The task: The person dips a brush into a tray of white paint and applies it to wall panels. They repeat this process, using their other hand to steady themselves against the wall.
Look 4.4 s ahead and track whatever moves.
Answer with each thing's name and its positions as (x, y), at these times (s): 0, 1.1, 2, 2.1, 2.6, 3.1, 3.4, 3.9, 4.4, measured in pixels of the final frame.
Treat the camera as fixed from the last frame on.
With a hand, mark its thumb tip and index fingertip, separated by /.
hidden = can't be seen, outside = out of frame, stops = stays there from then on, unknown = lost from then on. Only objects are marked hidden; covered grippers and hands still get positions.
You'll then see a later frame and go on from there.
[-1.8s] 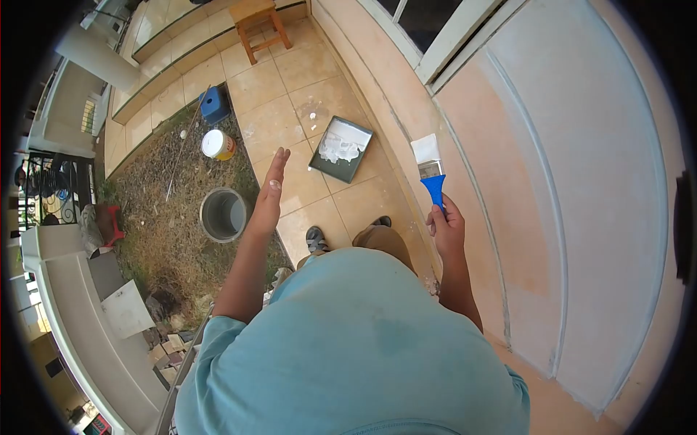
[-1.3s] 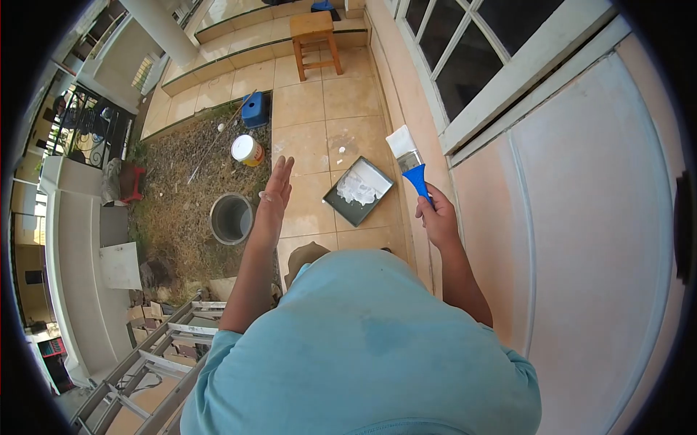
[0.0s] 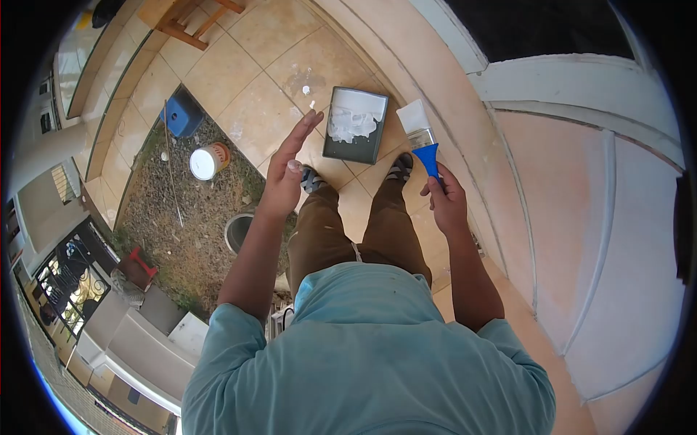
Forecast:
blue-handled paintbrush: (424, 146) (339, 111) (354, 116) (359, 113) (361, 120) (363, 123) (367, 126) stops
left hand: (297, 164)/(312, 114) (344, 151)/(337, 142) unknown
right hand: (431, 179)/(431, 162) (350, 118)/(349, 114) (363, 121)/(363, 118) (366, 121)/(368, 118) (370, 123)/(369, 123) (368, 129)/(371, 123) (369, 134)/(374, 128) (369, 135)/(373, 129) (374, 138)/(378, 132)

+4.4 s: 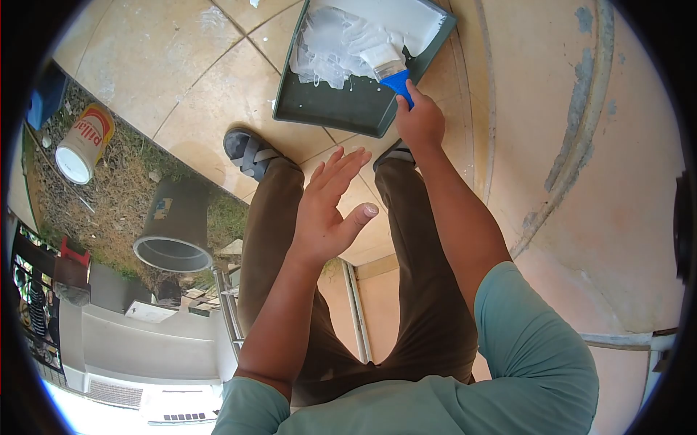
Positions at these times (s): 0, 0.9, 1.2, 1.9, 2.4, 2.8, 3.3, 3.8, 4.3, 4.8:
blue-handled paintbrush: (393, 75) (378, 59) (383, 85) (390, 84) (395, 89) (419, 119) (488, 364) outside outside outside
right hand: (400, 98)/(410, 83) (386, 82)/(395, 66) (393, 103)/(400, 88) (398, 104)/(396, 101) (405, 114)/(410, 96) (431, 148)/(428, 141) (508, 369)/(494, 369) outside outside outside

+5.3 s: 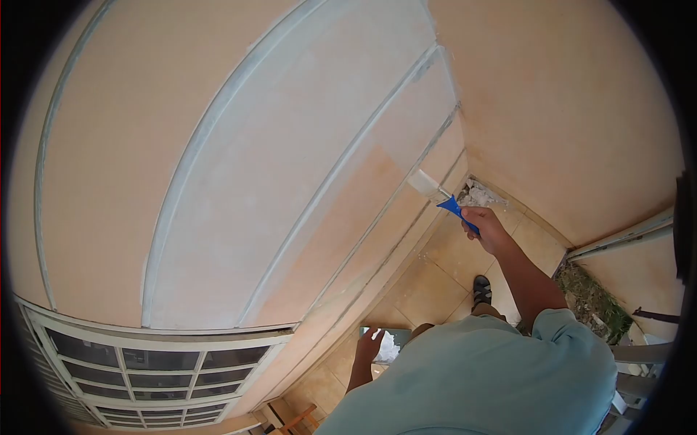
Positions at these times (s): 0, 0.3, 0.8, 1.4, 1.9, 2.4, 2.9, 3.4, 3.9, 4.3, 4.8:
blue-handled paintbrush: (445, 199) (426, 177) (406, 163) (402, 161) (404, 165) (411, 179) (407, 175) (400, 152) (403, 153) (400, 152) (411, 134)
left hand: (385, 332)/(381, 328) (390, 275)/(385, 257) (387, 236)/(378, 198) (405, 224)/(389, 185) unknown
right hand: (463, 210)/(456, 218) (440, 195)/(441, 184) (419, 185)/(421, 168) (417, 180)/(416, 162) (418, 182)/(417, 167) (421, 191)/(420, 180) (417, 187)/(417, 181) (415, 169)/(414, 155) (418, 169)/(417, 156) (418, 169)/(415, 155) (427, 151)/(426, 138)

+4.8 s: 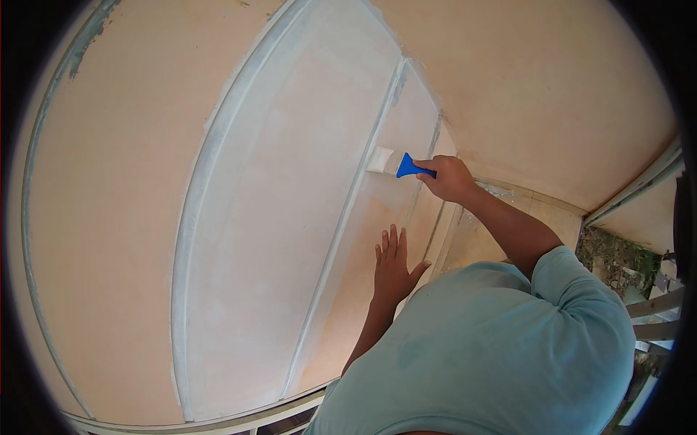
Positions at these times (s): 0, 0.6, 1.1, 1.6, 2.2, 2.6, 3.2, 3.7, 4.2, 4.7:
blue-handled paintbrush: (401, 164) (400, 177) (391, 175) (388, 178) (398, 161) (401, 174) (404, 123) (405, 107) (411, 101) (412, 96)
right hand: (422, 178)/(417, 164) (420, 188)/(415, 176) (417, 182)/(411, 170) (413, 179)/(406, 173) (422, 168)/(418, 156) (424, 185)/(421, 171) (427, 127)/(420, 118) (423, 116)/(420, 107) (433, 110)/(429, 102) (438, 104)/(429, 96)

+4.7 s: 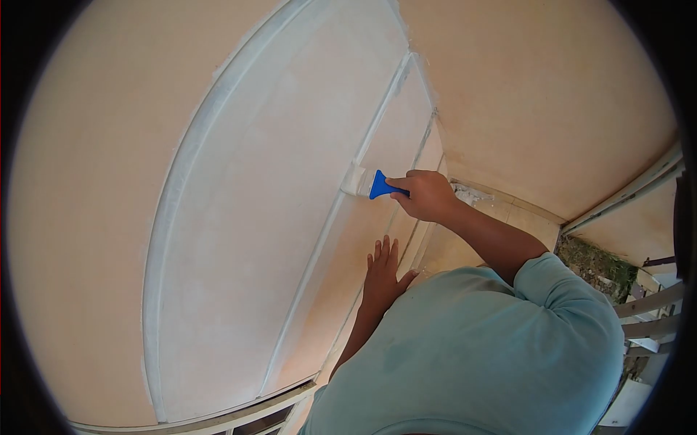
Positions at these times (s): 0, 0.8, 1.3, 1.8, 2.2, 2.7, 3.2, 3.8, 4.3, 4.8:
blue-handled paintbrush: (372, 184) (392, 199) (391, 192) (390, 184) (390, 183) (389, 177) (387, 179) (384, 178) (383, 179) (394, 188)
left hand: (418, 273)/(394, 241) (424, 267)/(405, 241) (433, 276)/(421, 247) (422, 276)/(408, 249) unknown
right hand: (397, 196)/(391, 183) (412, 212)/(406, 198) (408, 208)/(405, 193) (407, 200)/(404, 186) (409, 196)/(405, 183) (414, 184)/(408, 175) (408, 184)/(405, 175) (405, 189)/(403, 178) (403, 188)/(400, 177) (411, 201)/(409, 188)

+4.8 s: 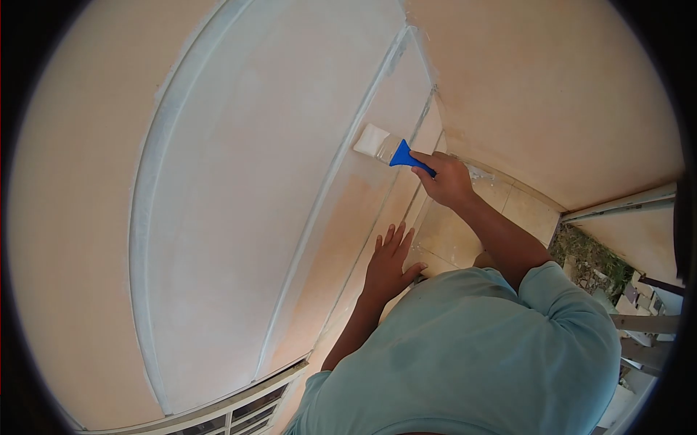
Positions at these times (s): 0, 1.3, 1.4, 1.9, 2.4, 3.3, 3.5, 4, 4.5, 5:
blue-handled paintbrush: (395, 152) (361, 154) (361, 156) (359, 158) (384, 167) (388, 188) (394, 193) (389, 180) stops
right hand: (415, 169)/(413, 154) (382, 176)/(383, 156) (382, 179)/(383, 160) (387, 174)/(389, 156) (398, 193)/(401, 174) (406, 205)/(404, 189) (410, 207)/(409, 193) (412, 203)/(409, 184) (404, 195)/(399, 183) (406, 191)/(402, 181)

